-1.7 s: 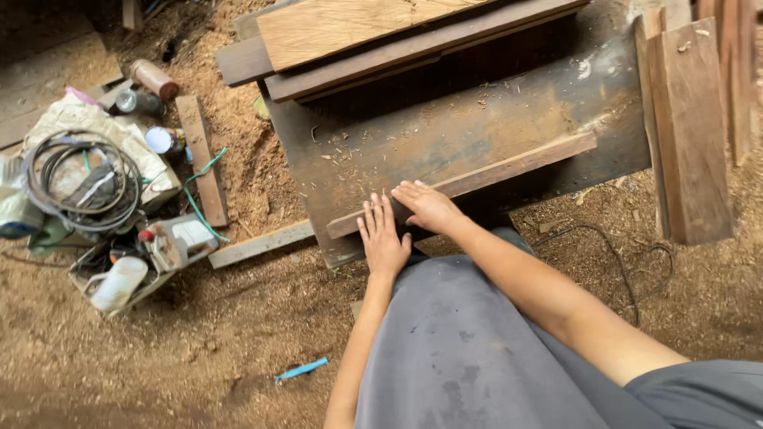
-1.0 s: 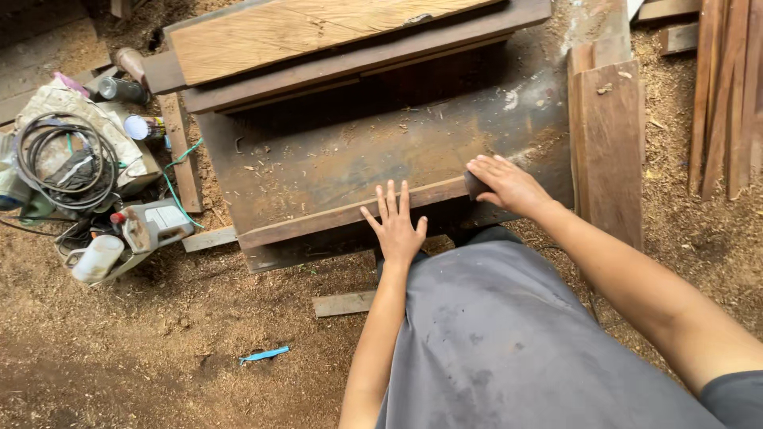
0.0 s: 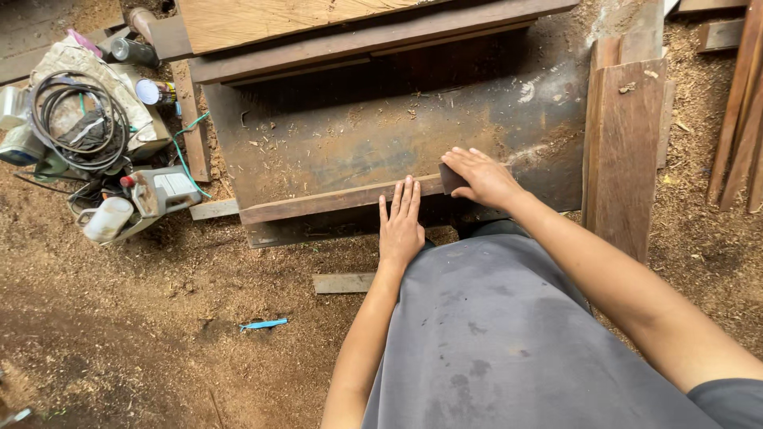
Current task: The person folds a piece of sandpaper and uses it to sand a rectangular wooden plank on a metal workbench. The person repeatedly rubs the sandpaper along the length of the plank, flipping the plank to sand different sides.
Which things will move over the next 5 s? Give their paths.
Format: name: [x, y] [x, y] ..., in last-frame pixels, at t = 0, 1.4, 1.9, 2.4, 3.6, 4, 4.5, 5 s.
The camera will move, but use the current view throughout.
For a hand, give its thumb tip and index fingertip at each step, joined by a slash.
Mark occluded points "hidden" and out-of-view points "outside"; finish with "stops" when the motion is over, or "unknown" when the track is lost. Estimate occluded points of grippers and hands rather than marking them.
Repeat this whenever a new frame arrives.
folded dark sandpaper: [454, 178] [426, 188] [432, 183] [413, 187] [438, 182] [419, 186] [444, 182] [474, 184]
left hand: [412, 225]/[416, 182] [393, 223]/[387, 185] [387, 234]/[386, 187] [388, 234]/[389, 187] [387, 231]/[393, 186] [384, 231]/[393, 186] [386, 234]/[391, 187] [394, 232]/[395, 187]
right hand: [454, 194]/[445, 156] [430, 201]/[414, 178] [424, 204]/[417, 188] [411, 203]/[404, 187] [418, 193]/[415, 184] [411, 197]/[408, 185] [431, 199]/[427, 186] [453, 192]/[454, 180]

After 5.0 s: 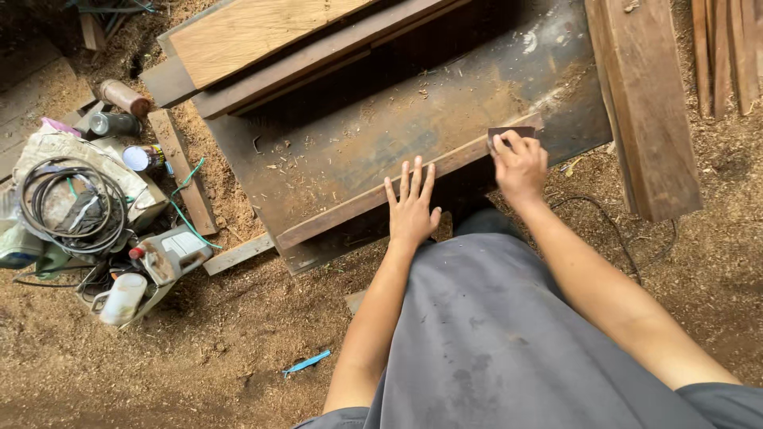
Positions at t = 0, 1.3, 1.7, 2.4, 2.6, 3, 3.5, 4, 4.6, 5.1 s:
narrow brown wooden plank: [410, 180] [413, 181] [418, 181] [402, 186] [406, 185] [396, 181] [409, 168] [399, 159] [392, 175] [403, 183]
folded dark sandpaper: [510, 137] [485, 153] [461, 157] [389, 188] [367, 200] [401, 177] [374, 175] [378, 167] [394, 166] [446, 152]
left hand: [438, 210]/[431, 164] [430, 199]/[423, 172] [404, 216]/[384, 194] [359, 235]/[347, 207] [366, 226]/[340, 190] [367, 208]/[356, 185] [378, 200]/[359, 168] [383, 199]/[355, 159] [381, 202]/[374, 160] [392, 216]/[380, 173]
right hand: [491, 151]/[489, 139] [494, 169]/[480, 147] [472, 172]/[448, 138] [399, 206]/[373, 174] [381, 211]/[357, 183] [408, 194]/[391, 159] [385, 187]/[366, 155] [382, 184]/[382, 168] [391, 186]/[390, 173] [438, 166]/[440, 157]

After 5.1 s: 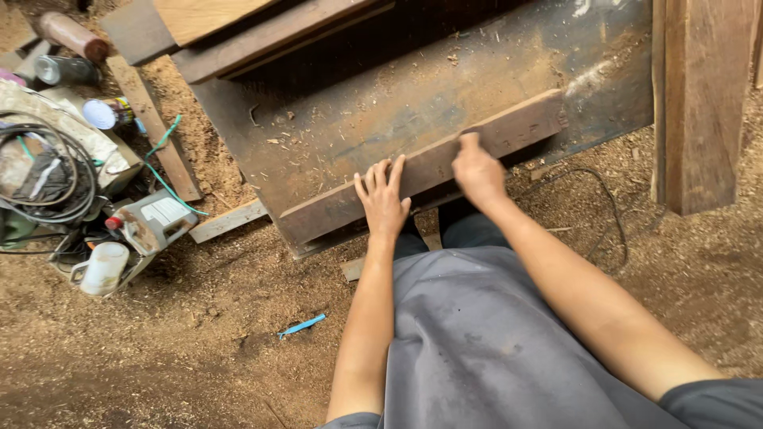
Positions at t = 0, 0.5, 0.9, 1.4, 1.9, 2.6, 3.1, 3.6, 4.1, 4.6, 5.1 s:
narrow brown wooden plank: [423, 168] [429, 172] [434, 170] [445, 157] [459, 151] [433, 168] [430, 182] [411, 181] [409, 191] [414, 192] [418, 187]
folded dark sandpaper: [472, 136] [547, 119] [553, 113] [504, 115] [466, 127] [342, 192] [307, 217] [326, 211] [338, 214] [337, 214] [364, 212]
left hand: [408, 203]/[399, 157] [452, 209]/[455, 165] [482, 194]/[493, 143] [467, 185]/[471, 148] [422, 207]/[416, 174] [336, 235]/[319, 212] [303, 250]/[303, 235] [330, 251]/[305, 225] [339, 261]/[315, 224] [346, 252]/[310, 219] [360, 252]/[336, 213]
right hand: [462, 152]/[465, 142] [531, 125]/[534, 124] [536, 123]/[540, 116] [493, 131]/[495, 121] [450, 142]/[455, 133] [336, 205]/[338, 191] [304, 234]/[301, 219] [323, 222]/[321, 210] [338, 228]/[337, 215] [336, 228]/[336, 215] [358, 226]/[355, 215]

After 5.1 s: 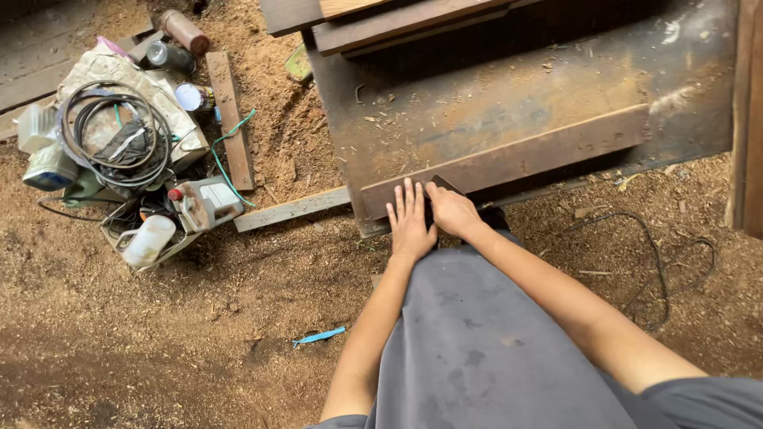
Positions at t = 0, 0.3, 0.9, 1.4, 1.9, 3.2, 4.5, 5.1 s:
narrow brown wooden plank: [505, 162] [507, 159] [523, 157] [526, 152] [521, 151] [527, 152] [528, 141] [537, 128]
folded dark sandpaper: [441, 187] [520, 149] [552, 142] [588, 126] [574, 123] [639, 100] [637, 102] [624, 92]
left hand: [433, 226]/[417, 182] [434, 218]/[419, 178] [492, 213]/[493, 164] [502, 203]/[498, 156] [509, 202]/[495, 151] [601, 178]/[590, 130] [588, 143]/[602, 100] [607, 118]/[593, 98]
right hand: [434, 200]/[431, 190] [507, 160]/[511, 151] [538, 154]/[542, 144] [573, 135]/[577, 132] [570, 130]/[572, 128] [628, 109]/[630, 104] [641, 120]/[644, 106] [637, 96]/[633, 87]

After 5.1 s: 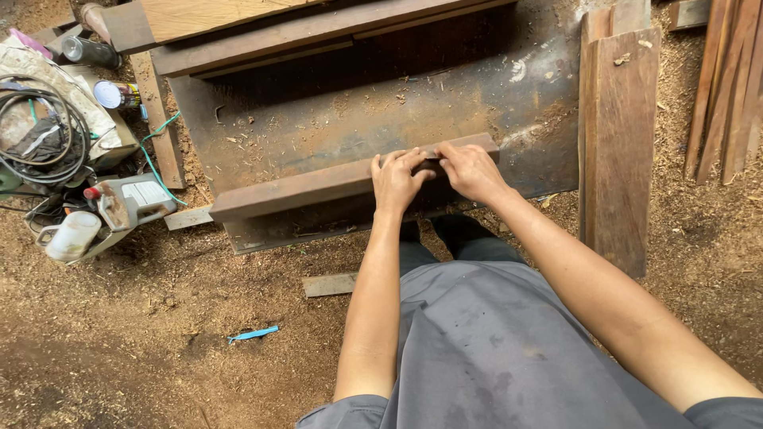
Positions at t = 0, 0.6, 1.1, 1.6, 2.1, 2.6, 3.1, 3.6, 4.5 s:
narrow brown wooden plank: [355, 182] [353, 179] [365, 196] [368, 202] [366, 198] [366, 192] [364, 189] [362, 195] [375, 193]
folded dark sandpaper: [432, 156] [450, 155] [459, 166] [467, 176] [452, 169] [457, 163] [432, 168] [454, 169] [433, 169]
left hand: [434, 175]/[425, 154] [401, 177]/[408, 155] [412, 186]/[420, 173] [417, 192]/[425, 179] [414, 192]/[423, 176] [413, 192]/[422, 171] [413, 189]/[423, 166] [415, 199]/[418, 165] [366, 198]/[369, 187]
right hand: [443, 161]/[440, 152] [458, 170]/[445, 149] [474, 181]/[458, 162] [476, 191]/[461, 171] [454, 169]/[457, 169] [455, 161]/[456, 161] [436, 168]/[436, 165] [452, 164]/[454, 162] [436, 165]/[442, 175]

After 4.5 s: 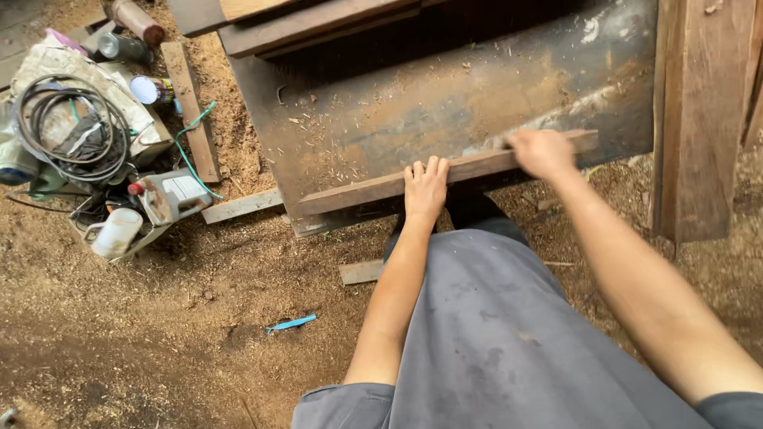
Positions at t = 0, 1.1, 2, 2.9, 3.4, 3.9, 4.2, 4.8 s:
folded dark sandpaper: [505, 142] [487, 145] [402, 174] [441, 157] [490, 154] [522, 147] [483, 156] [563, 129]
left hand: [439, 178]/[442, 166] [398, 193]/[389, 168] [396, 196]/[390, 171] [433, 194]/[417, 160] [451, 184]/[452, 159] [455, 172]/[464, 150] [456, 174]/[463, 148] [457, 176]/[470, 147]
right hand: [511, 137]/[513, 147] [489, 142]/[496, 147] [405, 186]/[410, 174] [450, 179]/[433, 141] [494, 172]/[481, 141] [524, 166]/[510, 135] [488, 176]/[473, 140] [534, 141]/[531, 129]

